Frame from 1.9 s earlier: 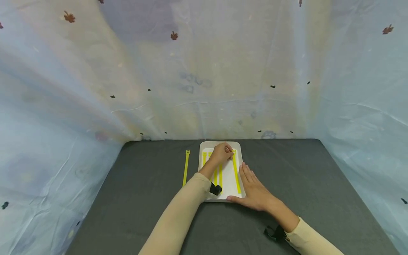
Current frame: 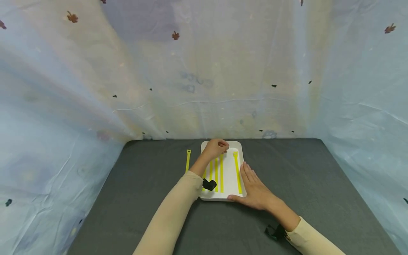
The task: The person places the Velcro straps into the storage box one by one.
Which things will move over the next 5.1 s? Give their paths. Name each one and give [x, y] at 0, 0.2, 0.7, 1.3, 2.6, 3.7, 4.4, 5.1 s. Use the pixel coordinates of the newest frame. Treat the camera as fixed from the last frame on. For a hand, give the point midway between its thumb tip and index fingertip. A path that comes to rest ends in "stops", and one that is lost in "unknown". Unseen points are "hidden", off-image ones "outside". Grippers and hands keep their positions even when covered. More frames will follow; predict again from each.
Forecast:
left hand: [226, 147] [221, 145] [206, 142] [191, 144] [186, 151] [186, 152] [186, 151] [186, 143]

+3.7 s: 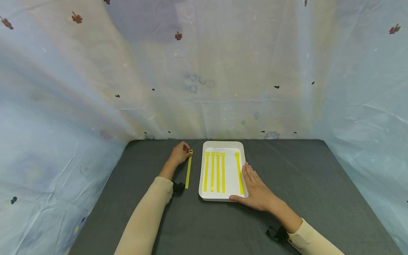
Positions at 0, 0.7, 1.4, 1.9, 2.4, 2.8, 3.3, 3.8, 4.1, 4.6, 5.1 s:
yellow Velcro strap: [189, 169] [189, 168] [189, 165] [191, 154] [199, 148] [210, 150] [224, 157] [231, 161] [231, 159] [228, 159] [230, 166]
left hand: [187, 152] [188, 151] [188, 143] [189, 135] [196, 129] [207, 131] [221, 139] [227, 142] [226, 141] [223, 139] [227, 144]

